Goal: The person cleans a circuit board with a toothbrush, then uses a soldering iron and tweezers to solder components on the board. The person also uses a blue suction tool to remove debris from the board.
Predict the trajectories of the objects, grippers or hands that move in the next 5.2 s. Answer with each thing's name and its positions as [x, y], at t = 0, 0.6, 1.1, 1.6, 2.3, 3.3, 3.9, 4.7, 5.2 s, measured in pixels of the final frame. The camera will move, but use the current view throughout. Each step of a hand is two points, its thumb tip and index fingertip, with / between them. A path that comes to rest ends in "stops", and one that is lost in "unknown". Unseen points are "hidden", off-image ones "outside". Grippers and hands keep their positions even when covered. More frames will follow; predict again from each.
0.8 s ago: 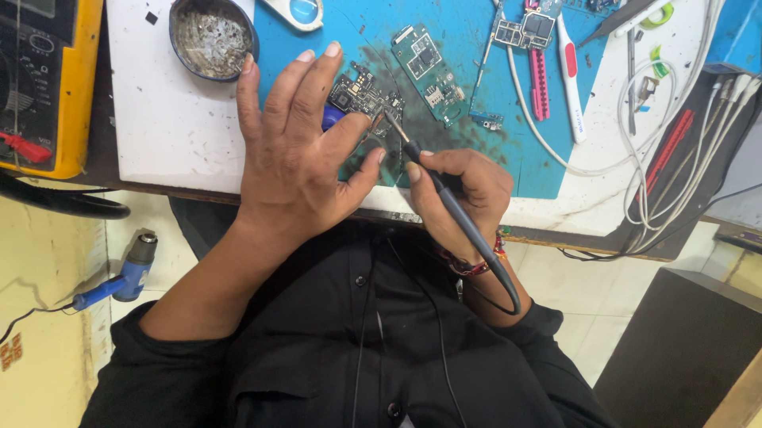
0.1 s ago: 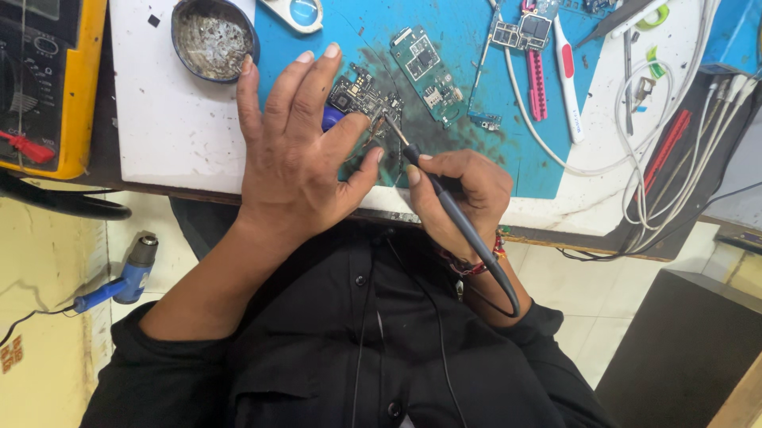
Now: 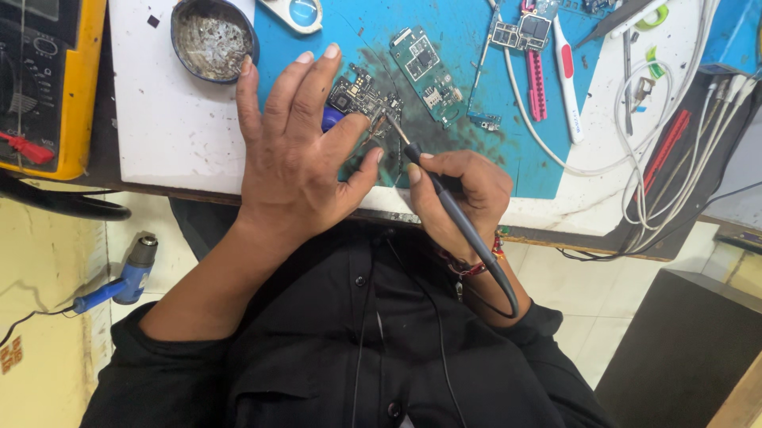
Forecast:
round blue desoldering wick spool: [333, 120] [333, 120] [333, 120] [333, 121] [333, 121] [333, 121] [334, 121] [333, 121] [332, 137]
left hand: [373, 156]/[353, 134] [373, 156]/[353, 134] [373, 155]/[354, 132] [374, 154]/[355, 133] [373, 155]/[356, 131] [373, 155]/[354, 134] [374, 154]/[354, 133] [374, 152]/[356, 132] [355, 158]/[324, 108]

